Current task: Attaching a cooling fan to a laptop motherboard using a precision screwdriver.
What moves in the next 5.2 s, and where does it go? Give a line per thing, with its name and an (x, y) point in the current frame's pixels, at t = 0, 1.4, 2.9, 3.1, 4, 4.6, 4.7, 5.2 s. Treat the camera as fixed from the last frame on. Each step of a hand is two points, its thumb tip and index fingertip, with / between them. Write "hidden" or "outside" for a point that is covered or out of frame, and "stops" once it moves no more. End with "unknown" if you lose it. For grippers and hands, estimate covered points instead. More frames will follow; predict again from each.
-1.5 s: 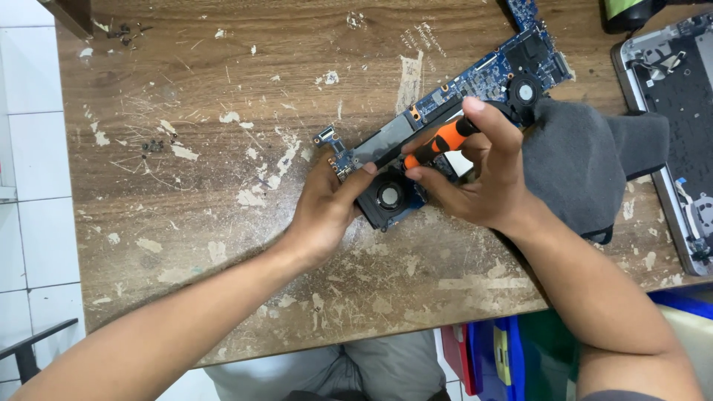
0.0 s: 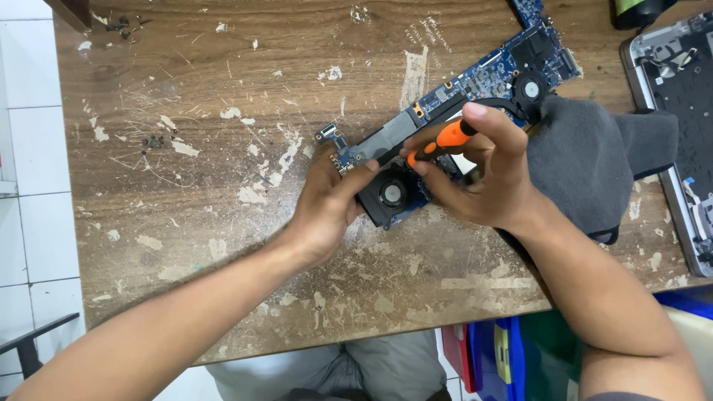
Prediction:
orange and black precision screwdriver: (444, 139) (463, 138) (477, 138) (471, 145) (295, 202) (299, 190) (298, 192) (459, 116)
blue laptop motherboard with cooling fans: (462, 104) (456, 109) (445, 110) (441, 109) (440, 119) (439, 116) (439, 116) (444, 104)
left hand: (379, 163)/(340, 134) (385, 177)/(373, 157) (396, 197)/(358, 139) (397, 198)/(358, 137) (389, 195)/(376, 159) (389, 191)/(386, 180) (389, 189)/(387, 183) (376, 177)/(327, 119)
right hand: (415, 164)/(467, 117) (426, 152)/(500, 115) (436, 151)/(521, 117) (432, 161)/(512, 130) (300, 210)/(303, 200) (300, 200)/(296, 178) (300, 201)/(296, 177) (464, 113)/(519, 82)

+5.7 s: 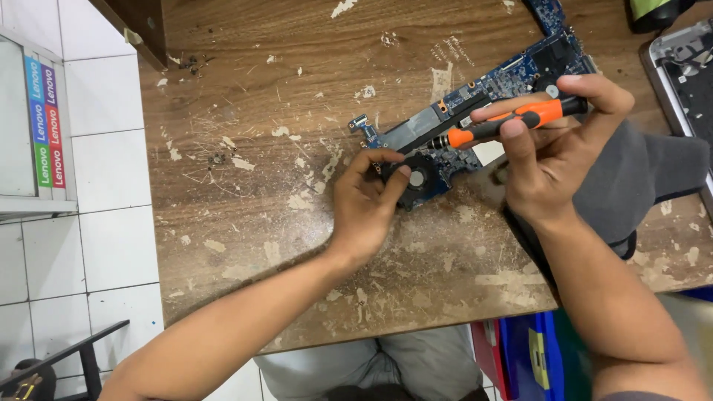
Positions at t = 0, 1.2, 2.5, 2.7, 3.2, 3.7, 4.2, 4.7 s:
orange and black precision screwdriver: (510, 123) (514, 121) (485, 135) (476, 138) (464, 140) (459, 142) (457, 145) (493, 133)
left hand: (407, 172)/(402, 159) (418, 175)/(415, 169) (424, 190)/(419, 189) (425, 190)/(419, 190) (424, 192)/(419, 190) (422, 195)/(421, 190) (422, 195)/(420, 192) (432, 188)/(421, 173)
right hand: (514, 122)/(562, 91) (516, 121)/(573, 81) (478, 140)/(529, 112) (469, 147)/(514, 107) (452, 165)/(498, 110) (441, 171)/(491, 107) (430, 176)/(485, 117) (450, 156)/(543, 107)

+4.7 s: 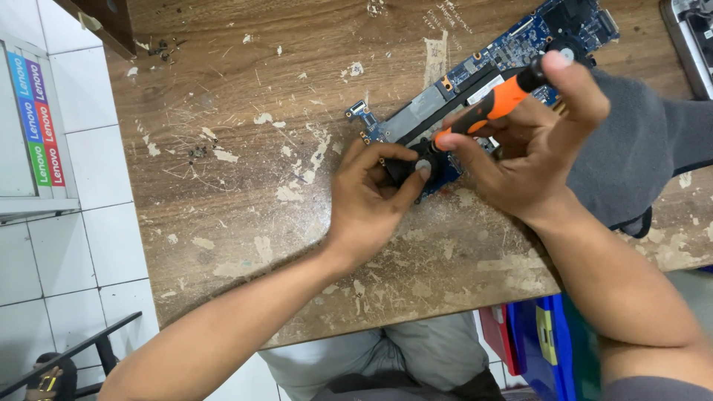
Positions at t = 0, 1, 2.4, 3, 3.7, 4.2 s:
orange and black precision screwdriver: (488, 109) (518, 87) (457, 121) stops
blue laptop motherboard with cooling fans: (476, 87) (474, 69) stops
left hand: (426, 172)/(414, 156) (398, 154)/(364, 105) (394, 157)/(349, 109) (394, 158)/(347, 110) (397, 158)/(351, 108) (395, 161)/(353, 109)
right hand: (442, 137)/(544, 75) (470, 116)/(599, 45) (423, 146)/(495, 100) stops

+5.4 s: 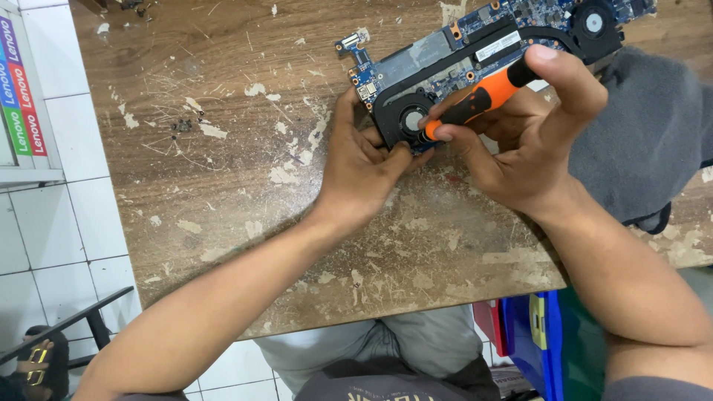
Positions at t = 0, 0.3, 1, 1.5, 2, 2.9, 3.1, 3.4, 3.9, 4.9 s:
orange and black precision screwdriver: (479, 100) (473, 103) (495, 89) (523, 63) (533, 54) (530, 73) (520, 81) (519, 82) (521, 85) (531, 79)
left hand: (406, 156)/(360, 85) (404, 157)/(355, 85) (397, 142)/(361, 89) (379, 130)/(353, 111) (423, 148)/(424, 131) (422, 144)/(422, 133) (422, 144)/(422, 133) (423, 144)/(423, 131) (399, 127)/(389, 104) (409, 139)/(367, 121)
right hand: (437, 130)/(532, 72) (442, 131)/(526, 70) (460, 124)/(555, 55) (478, 94)/(610, 10) (490, 79)/(618, 5) (482, 99)/(629, 31) (480, 103)/(615, 34) (472, 107)/(616, 34) (470, 119)/(608, 47) (482, 113)/(634, 34)

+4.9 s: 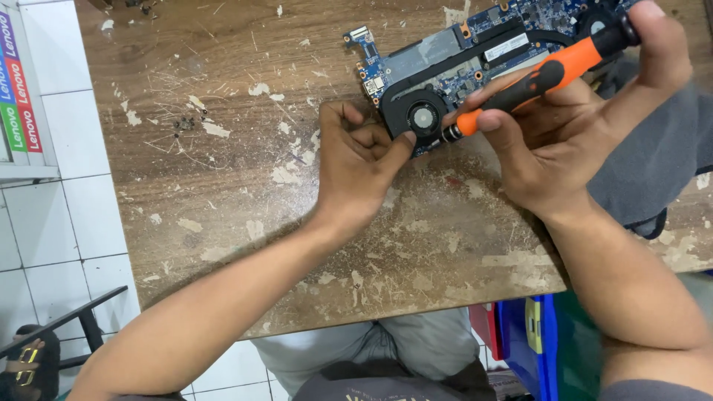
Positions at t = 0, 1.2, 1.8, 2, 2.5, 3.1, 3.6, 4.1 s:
orange and black precision screwdriver: (535, 84) (538, 66) (538, 66) (540, 66) (540, 63) (545, 81) (523, 93) (520, 95)
left hand: (411, 141)/(369, 122) (406, 140)/(365, 103) (415, 147)/(406, 97) (416, 144)/(421, 128) (428, 153)/(424, 146) (427, 148)/(427, 139) (404, 137)/(403, 114) (410, 139)/(368, 118)
right hand: (485, 116)/(638, 40) (494, 89)/(632, 16) (485, 95)/(624, 21) (488, 93)/(627, 23) (489, 92)/(625, 20) (491, 108)/(660, 43) (465, 127)/(606, 68) (465, 128)/(599, 64)

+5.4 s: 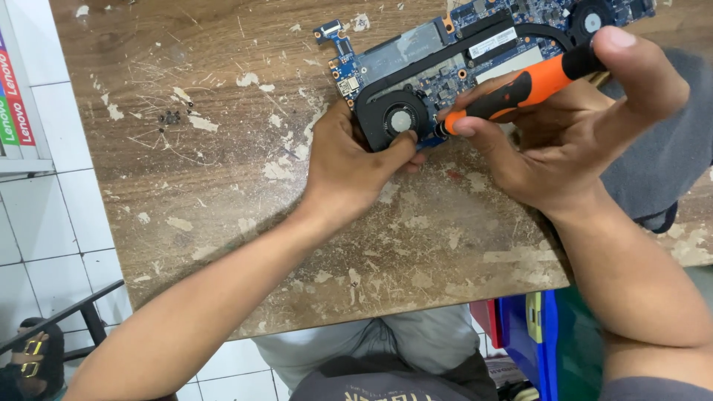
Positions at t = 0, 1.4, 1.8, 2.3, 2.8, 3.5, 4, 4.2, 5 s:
orange and black precision screwdriver: (517, 92) (502, 111) (497, 111) (496, 118) (494, 113) (492, 115) (489, 123) (488, 121) (500, 111)
right hand: (462, 125)/(595, 65) (451, 139)/(567, 96) (447, 136)/(563, 101) (443, 150)/(561, 106) (479, 131)/(561, 92) (460, 141)/(557, 100) (458, 141)/(555, 115) (451, 148)/(551, 110) (446, 145)/(568, 97)

